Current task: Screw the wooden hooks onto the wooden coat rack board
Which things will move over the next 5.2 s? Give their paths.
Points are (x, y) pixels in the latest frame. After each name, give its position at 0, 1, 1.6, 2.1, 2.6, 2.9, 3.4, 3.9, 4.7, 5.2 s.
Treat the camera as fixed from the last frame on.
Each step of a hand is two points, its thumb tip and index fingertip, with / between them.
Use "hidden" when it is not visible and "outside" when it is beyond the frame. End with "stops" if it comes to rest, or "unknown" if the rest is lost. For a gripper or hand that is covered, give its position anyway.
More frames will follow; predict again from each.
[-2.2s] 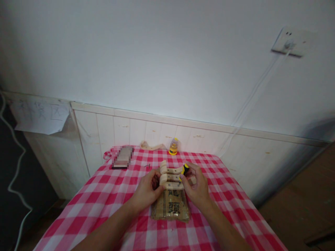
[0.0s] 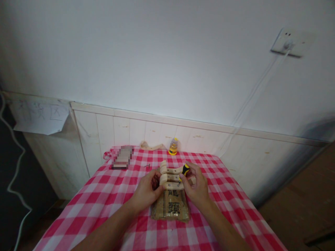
yellow and black screwdriver: (185, 171) (185, 171) (179, 171) (178, 170) (177, 170) (178, 170) (176, 172) stops
right hand: (183, 173)/(185, 163) (182, 172)/(185, 163) (177, 173)/(180, 162) (176, 173)/(178, 161) (175, 174)/(177, 161) (174, 173)/(177, 162) (176, 176)/(175, 162) stops

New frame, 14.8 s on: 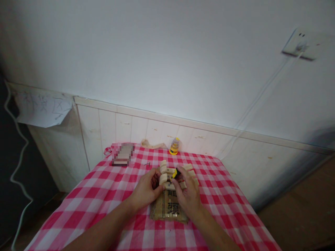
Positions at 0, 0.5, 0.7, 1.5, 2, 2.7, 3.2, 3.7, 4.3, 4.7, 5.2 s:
yellow and black screwdriver: (176, 174) (187, 171) stops
right hand: (176, 178)/(176, 166) (186, 174)/(189, 161) (185, 175)/(186, 162) (186, 173)/(189, 160) (186, 175)/(185, 163) (185, 173)/(186, 163) stops

